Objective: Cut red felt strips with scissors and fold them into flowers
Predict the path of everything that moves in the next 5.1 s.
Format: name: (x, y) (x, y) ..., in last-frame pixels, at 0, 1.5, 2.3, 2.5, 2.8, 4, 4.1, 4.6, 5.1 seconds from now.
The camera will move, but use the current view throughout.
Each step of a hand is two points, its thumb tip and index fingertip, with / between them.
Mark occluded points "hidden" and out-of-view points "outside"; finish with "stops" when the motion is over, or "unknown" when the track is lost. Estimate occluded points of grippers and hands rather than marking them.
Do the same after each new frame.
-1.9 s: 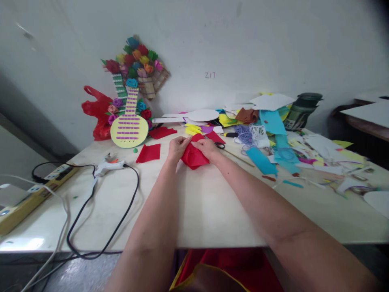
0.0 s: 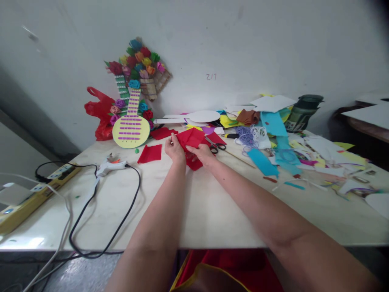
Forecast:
red felt square: (190, 139) (192, 145) (192, 147) (192, 147) (190, 149) (191, 149) (191, 151) stops
thin white stick: (172, 140) hidden hidden hidden (176, 165) hidden hidden hidden hidden
left hand: (172, 134)/(176, 141) (185, 136)/(185, 137) (187, 139)/(185, 136) (186, 139)/(185, 140) (186, 142)/(185, 141) (184, 146)/(184, 142) (184, 146)/(184, 142) (183, 143)/(185, 143) (187, 144)/(187, 138)
right hand: (187, 147)/(187, 149) (195, 141)/(196, 142) (194, 144)/(196, 146) (195, 143)/(197, 146) (194, 146)/(196, 147) (198, 145)/(194, 139) (198, 145)/(193, 140) (198, 140)/(194, 144) (194, 144)/(193, 141)

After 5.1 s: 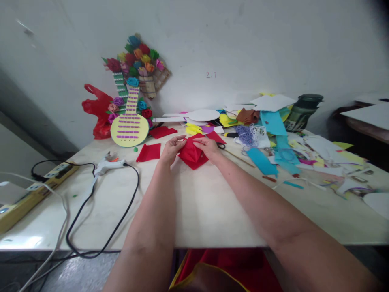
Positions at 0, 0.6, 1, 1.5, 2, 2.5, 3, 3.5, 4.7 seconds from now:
left hand: (186, 142)/(186, 137) (185, 139)/(184, 143) (185, 140)/(184, 143) (185, 139)/(184, 144) (188, 142)/(185, 146) (189, 143)/(186, 146) (189, 144)/(185, 146) (189, 145)/(189, 145) (185, 142)/(185, 134)
right hand: (194, 143)/(192, 140) (193, 144)/(192, 144) (192, 145)/(192, 145) (193, 145)/(195, 148) unknown

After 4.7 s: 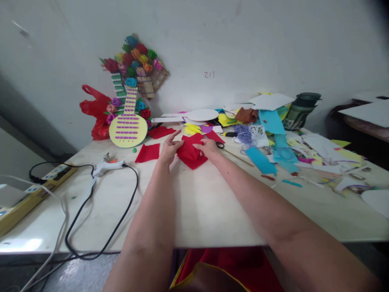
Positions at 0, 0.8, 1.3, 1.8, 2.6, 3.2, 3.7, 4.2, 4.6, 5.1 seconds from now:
left hand: (184, 142)/(184, 134) (188, 151)/(188, 143) (188, 149)/(187, 143) (188, 149)/(187, 143) (188, 151)/(188, 140) (190, 148)/(189, 141) (189, 148)/(186, 146) stops
right hand: (192, 144)/(200, 147) (195, 143)/(198, 144) (192, 146)/(196, 144) (192, 146)/(195, 144) (191, 150)/(194, 147) (190, 149)/(192, 148) (198, 136)/(196, 145) (191, 148)/(194, 148) (192, 144)/(194, 148) (192, 145)/(191, 144)

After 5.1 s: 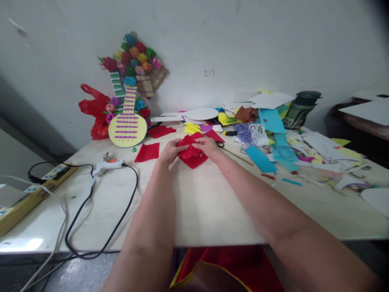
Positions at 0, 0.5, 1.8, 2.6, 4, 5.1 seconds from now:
right hand: (192, 144)/(191, 143) (193, 145)/(189, 140) (193, 143)/(192, 143) (190, 146)/(192, 145) (192, 142)/(192, 141) (198, 135)/(195, 142)

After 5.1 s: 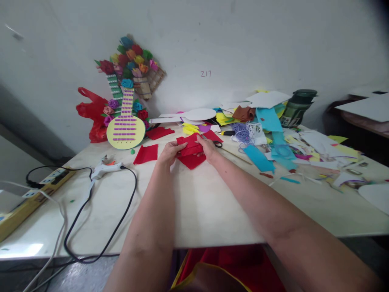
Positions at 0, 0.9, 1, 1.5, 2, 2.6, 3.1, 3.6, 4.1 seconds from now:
left hand: (187, 145)/(187, 145) (190, 147)/(190, 146) (190, 147)/(190, 147) (192, 150)/(192, 149) (190, 147)/(189, 146) (188, 145)/(189, 144) (189, 147)/(187, 146) (188, 147)/(185, 147) (181, 136)/(186, 143)
right hand: (196, 136)/(194, 143) (191, 143)/(194, 147) (192, 142)/(194, 147) (191, 143)/(193, 147) (193, 141)/(195, 144) (191, 142)/(193, 145) (192, 142)/(194, 144) (192, 143)/(194, 146) (191, 146)/(195, 146)

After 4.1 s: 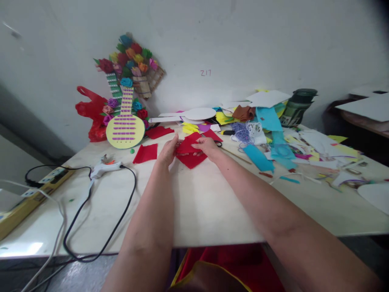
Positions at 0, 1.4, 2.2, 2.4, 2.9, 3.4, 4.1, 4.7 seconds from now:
left hand: (180, 136)/(185, 142) (183, 147)/(187, 144) (184, 146)/(185, 142) (182, 142)/(184, 140) (187, 145)/(185, 148) (187, 145)/(184, 148) (188, 147)/(186, 148) (189, 148)/(188, 149)
right hand: (191, 145)/(194, 145) (196, 142)/(193, 143) (192, 144)/(192, 142) (191, 144)/(192, 142) (195, 136)/(193, 142) (192, 143)/(195, 146) (188, 147)/(192, 149) (191, 140)/(192, 146)

